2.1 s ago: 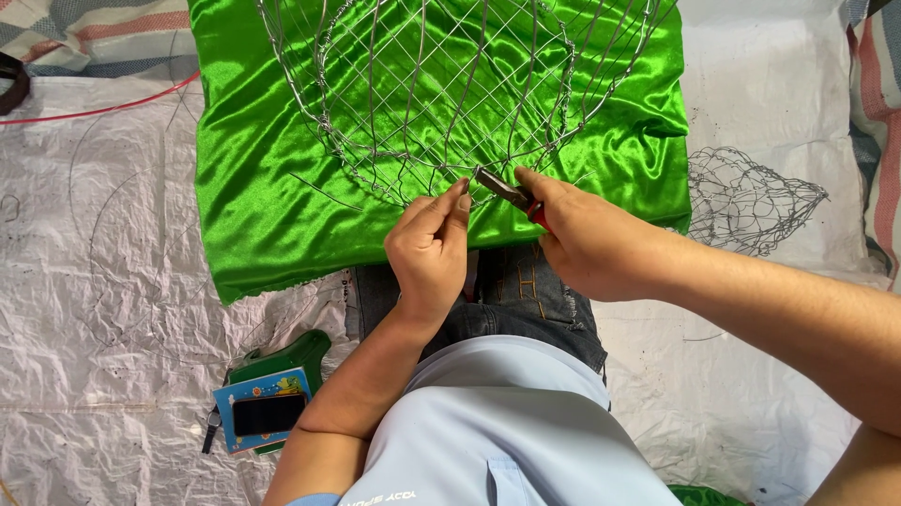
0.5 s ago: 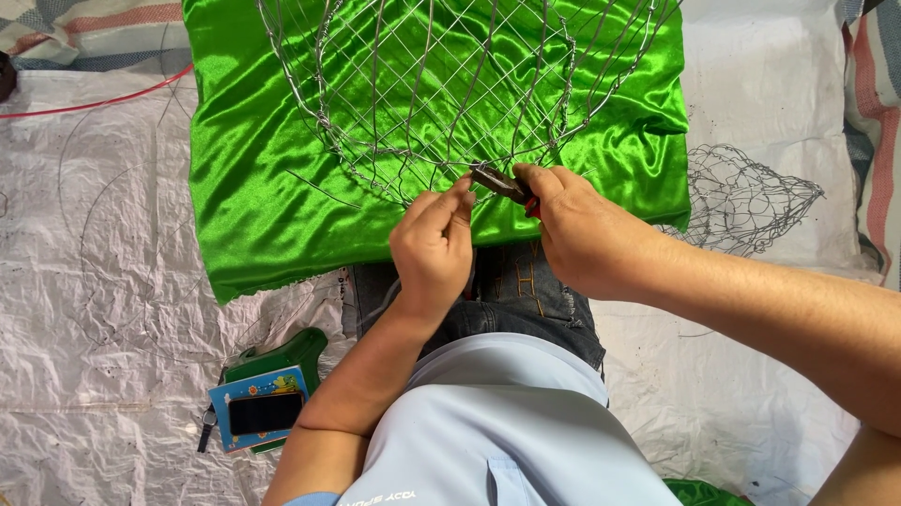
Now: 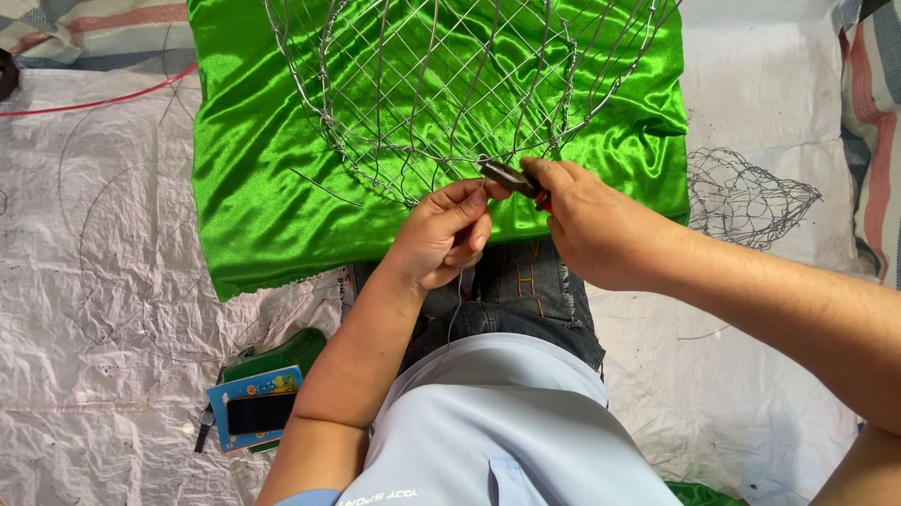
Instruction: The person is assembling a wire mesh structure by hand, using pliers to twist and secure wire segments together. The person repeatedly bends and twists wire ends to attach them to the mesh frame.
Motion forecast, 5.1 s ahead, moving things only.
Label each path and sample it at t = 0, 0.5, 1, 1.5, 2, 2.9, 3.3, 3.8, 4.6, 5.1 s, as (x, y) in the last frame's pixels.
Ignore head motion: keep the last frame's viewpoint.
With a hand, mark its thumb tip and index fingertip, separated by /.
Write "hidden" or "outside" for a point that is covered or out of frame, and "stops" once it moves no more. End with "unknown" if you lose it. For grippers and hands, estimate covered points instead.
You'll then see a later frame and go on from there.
red and black handled pliers: (535, 193) (534, 190) (531, 192) (530, 192) (530, 192) (528, 188) (560, 212) (577, 235) (541, 187) (549, 180)
thin piece of tie wire: (469, 236) (469, 224) (469, 211) (470, 211) (472, 214) (475, 213) (483, 212) (472, 197) stops
left hand: (481, 192)/(497, 189) (485, 190)/(491, 176) (469, 187)/(475, 168) (474, 186)/(484, 173) (479, 188)/(491, 180) (484, 188)/(496, 182) (488, 191)/(505, 177) (492, 176)/(508, 144) (478, 179)/(500, 152) (481, 177)/(492, 156)
right hand: (552, 213)/(530, 165) (554, 211)/(535, 167) (552, 212)/(532, 164) (551, 209)/(532, 167) (550, 213)/(529, 169) (556, 214)/(535, 170) (591, 231)/(562, 183) (588, 261)/(553, 213) (574, 212)/(551, 162) (587, 203)/(565, 165)

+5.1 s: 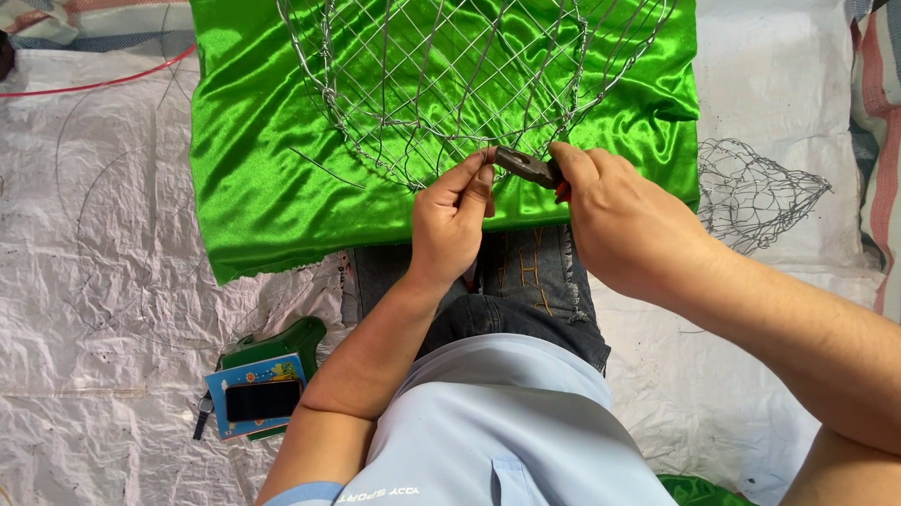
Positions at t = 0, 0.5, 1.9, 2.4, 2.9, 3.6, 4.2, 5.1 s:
red and black handled pliers: (555, 180) (536, 176) (524, 179) (528, 176) (537, 187) (530, 173) (525, 173) (533, 173)
thin piece of tie wire: (480, 194) (412, 236) (383, 235) (451, 189) (452, 246) (451, 230) (454, 215) (462, 213)
left hand: (485, 176)/(496, 154) (466, 165)/(476, 146) (454, 164)/(472, 144) (459, 178)/(474, 146) (461, 181)/(484, 178) (473, 187)/(490, 167) (462, 194)/(472, 172) (468, 178)/(478, 167)
right hand: (594, 204)/(571, 164) (545, 204)/(540, 159) (529, 207)/(532, 164) (536, 201)/(536, 161) (544, 210)/(539, 169) (557, 205)/(542, 156) (576, 206)/(545, 172) (584, 210)/(551, 165)

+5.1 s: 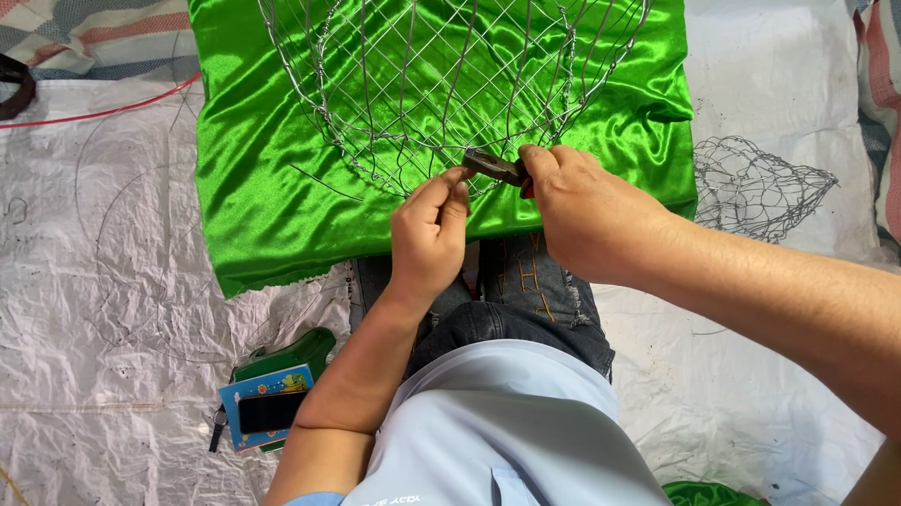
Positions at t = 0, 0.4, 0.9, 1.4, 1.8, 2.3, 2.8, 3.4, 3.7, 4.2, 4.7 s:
red and black handled pliers: (522, 177) (566, 200) (554, 207) (537, 183) (539, 174) (537, 173) (527, 181) (548, 179) (535, 185) (534, 181) (518, 173)
thin piece of tie wire: (455, 218) (458, 220) (458, 205) (460, 213) (464, 216) (473, 218) (481, 262) (470, 245) (470, 224) stops
left hand: (459, 183)/(469, 173) (469, 179)/(480, 155) (467, 171)/(473, 152) (467, 178)/(477, 163) (467, 178)/(478, 159) (475, 168)/(488, 146) (490, 168)/(501, 145) (484, 164)/(492, 142) (477, 162)/(480, 148) (480, 160)/(482, 151) (483, 164)/(476, 156)
right hand: (573, 211)/(540, 169) (577, 224)/(568, 182) (562, 231)/(552, 184) (565, 209)/(552, 173) (559, 192)/(556, 152) (556, 190)/(555, 159) (530, 198)/(536, 171) (545, 208)/(554, 138) (528, 214)/(538, 145) (529, 207)/(534, 148) (519, 197)/(524, 131)

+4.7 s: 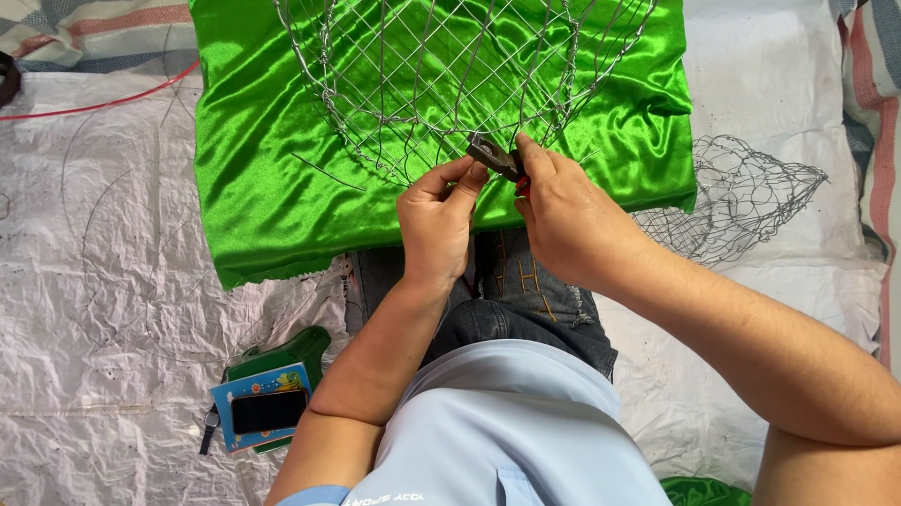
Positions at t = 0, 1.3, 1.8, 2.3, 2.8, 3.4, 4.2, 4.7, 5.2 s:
thin piece of tie wire: (465, 225) (464, 230) (462, 234) (457, 237) (456, 242) (452, 249) (454, 252) (455, 254) (459, 257)
left hand: (483, 165)/(476, 158) (472, 167)/(487, 162) (476, 169)/(489, 164) (473, 174)/(488, 170) (473, 173)/(487, 169) (476, 176)/(491, 176) (479, 180)/(495, 180) (481, 179)/(494, 176) (482, 177)/(497, 171)
right hand: (520, 198)/(524, 133) (523, 197)/(523, 138) (517, 203)/(520, 154) (529, 199)/(529, 160) (528, 199)/(530, 162) (527, 199)/(527, 152) (528, 204)/(526, 161) stops

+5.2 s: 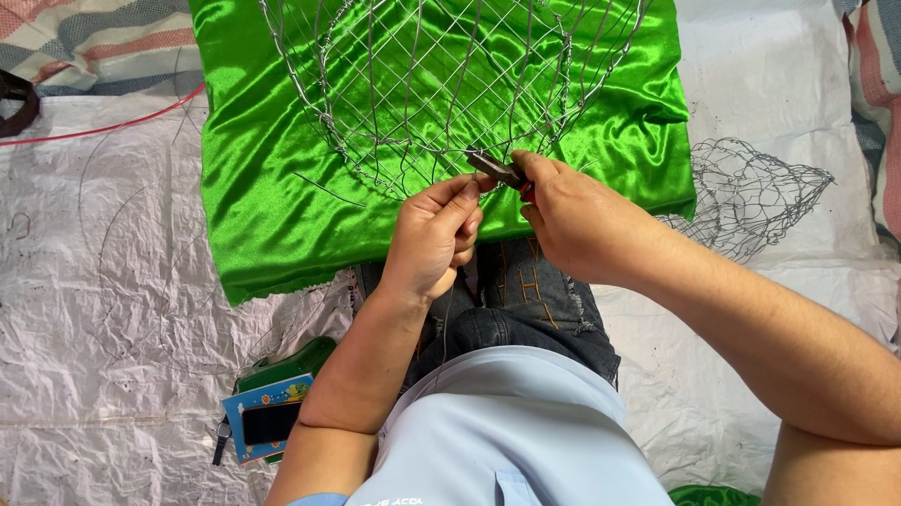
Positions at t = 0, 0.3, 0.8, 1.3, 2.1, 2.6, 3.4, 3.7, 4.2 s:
red and black handled pliers: (520, 183) (520, 182) (517, 182) (528, 185) (635, 185) (606, 168) (631, 168) stops
thin piece of tie wire: (455, 261) (456, 261) (454, 263) (458, 262) (453, 258) (452, 266) (465, 246) (470, 246) (473, 244)
left hand: (475, 183)/(489, 176) (474, 184)/(486, 175) (475, 186)/(487, 175) (473, 188)/(483, 177) (458, 185)/(471, 168) (462, 195)/(462, 172) (472, 204)/(464, 223) (482, 200)/(469, 220) (491, 200)/(478, 224)
right hand: (523, 205)/(521, 165) (524, 202)/(522, 165) (523, 205)/(519, 165) (534, 208)/(533, 166) (630, 207)/(637, 156) (587, 192)/(605, 135) (461, 176)/(460, 177) (469, 176)/(464, 172) (471, 168)/(465, 163)

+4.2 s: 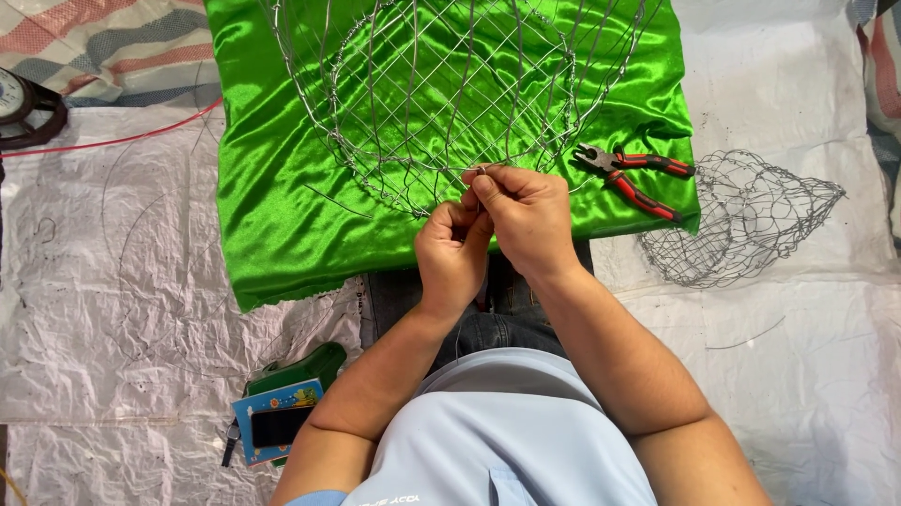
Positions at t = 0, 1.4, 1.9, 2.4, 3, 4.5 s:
red and black handled pliers: (632, 174) (642, 189) (607, 255) (531, 248) (531, 245) (564, 253)
thin piece of tie wire: (474, 250) (484, 251) (469, 253) (446, 270) (453, 272) (466, 253)
left hand: (493, 207)/(479, 231) (494, 209)/(502, 188) (484, 219)/(492, 207) (473, 226)/(478, 221) (476, 239)/(479, 238) (485, 234)/(494, 222)
right hand: (473, 176)/(467, 172) (641, 212)/(655, 178) (601, 288)/(586, 268) (533, 272)/(518, 235) (539, 264)/(528, 216) (553, 271)/(545, 218)

